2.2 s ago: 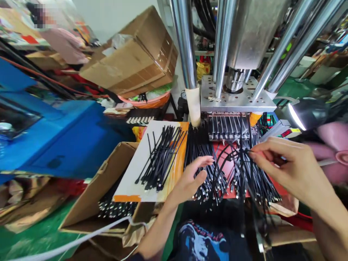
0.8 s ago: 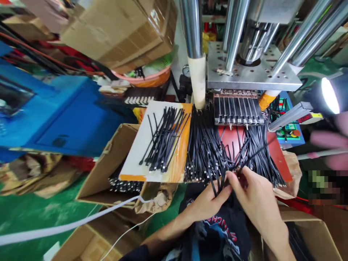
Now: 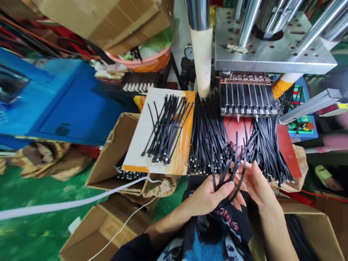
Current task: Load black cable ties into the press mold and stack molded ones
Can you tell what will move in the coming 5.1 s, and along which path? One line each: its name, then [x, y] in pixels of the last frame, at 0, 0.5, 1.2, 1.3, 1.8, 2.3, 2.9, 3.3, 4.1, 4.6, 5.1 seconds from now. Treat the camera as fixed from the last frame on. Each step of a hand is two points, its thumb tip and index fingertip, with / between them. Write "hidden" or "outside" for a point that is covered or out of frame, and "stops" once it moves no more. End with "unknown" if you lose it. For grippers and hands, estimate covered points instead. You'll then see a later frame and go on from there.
bunch of black cable ties: [229, 174] [202, 178] [165, 140] [165, 137] [165, 137] [165, 137] [165, 137] hidden hidden hidden hidden
pair of black cable ties: hidden hidden hidden hidden hidden hidden [251, 155] [254, 152] [257, 146] [227, 101] [224, 99]
left hand: [239, 184]/[248, 195] [200, 196]/[218, 191] [153, 175]/[140, 161] [162, 168]/[155, 157] [194, 136]/[193, 140] [224, 146]/[217, 154] [244, 180]/[240, 185] [263, 149]/[262, 149] [275, 142]/[263, 150] [230, 91]/[229, 94] [220, 116]/[227, 109]
right hand: [250, 160]/[231, 169] [191, 155]/[189, 163] [204, 130]/[212, 126] [232, 139]/[242, 137] [259, 146]/[261, 152] [256, 164]/[256, 171] [252, 154]/[247, 159] [248, 162]/[246, 170] [250, 153]/[248, 159] [242, 133]/[251, 142] [225, 88]/[231, 96]

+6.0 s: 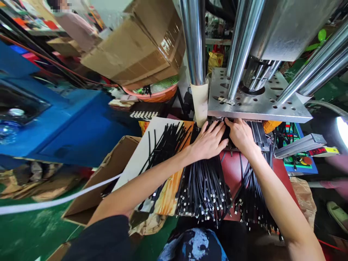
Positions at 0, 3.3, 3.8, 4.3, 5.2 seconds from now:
pair of black cable ties: hidden hidden hidden [253, 187] [242, 188]
right hand: [232, 128]/[226, 121] [253, 183]/[252, 189] [272, 181]/[266, 186] [257, 189]/[249, 196] [237, 191]/[242, 203]

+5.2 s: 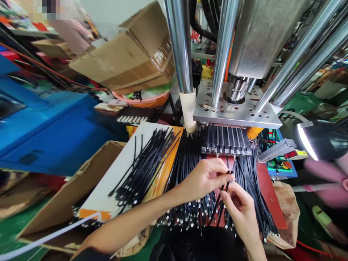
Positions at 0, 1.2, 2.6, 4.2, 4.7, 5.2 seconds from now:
pair of black cable ties: [224, 190] [216, 136] [219, 138] stops
pair of black cable ties: hidden hidden hidden [231, 184] [233, 189] [234, 193]
left hand: [235, 175]/[227, 184] [220, 159]/[223, 148] [182, 171]/[177, 180] [189, 163]/[183, 170] unknown
right hand: [219, 193]/[224, 205] [218, 133]/[221, 130] [248, 188]/[247, 194] [229, 203]/[225, 212] unknown

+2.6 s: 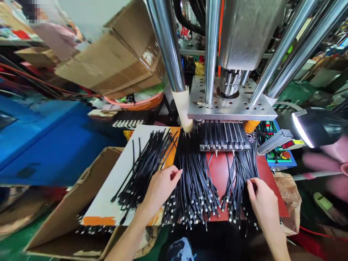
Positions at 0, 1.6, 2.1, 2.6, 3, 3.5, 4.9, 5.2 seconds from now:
pair of black cable ties: hidden [232, 180] [236, 184] [239, 188] [239, 184] [239, 183] [230, 137] [227, 131]
left hand: [182, 171]/[178, 180] [188, 162]/[183, 169] unknown
right hand: [248, 182]/[248, 187] [230, 197]/[227, 206] unknown

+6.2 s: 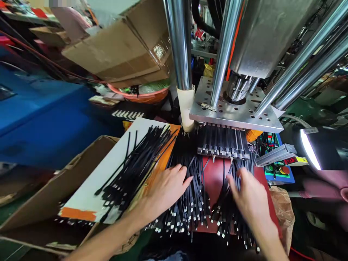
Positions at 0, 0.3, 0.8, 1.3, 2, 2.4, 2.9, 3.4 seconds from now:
pair of black cable ties: hidden hidden [215, 193] [237, 210] [231, 206] [241, 150] [241, 142] [240, 139]
left hand: [193, 170]/[187, 174] [186, 175]/[183, 181] [224, 192]/[222, 205] [233, 241]/[227, 237] [247, 191]/[243, 196] [236, 132]/[234, 139] [233, 160]/[237, 152] [239, 165]/[242, 151]
right hand: [231, 171]/[235, 174] [230, 194]/[232, 202] [228, 207]/[231, 220] [232, 205]/[228, 217] [221, 216]/[222, 229] [244, 168]/[254, 181] [236, 134]/[241, 141] [246, 140]/[242, 134]

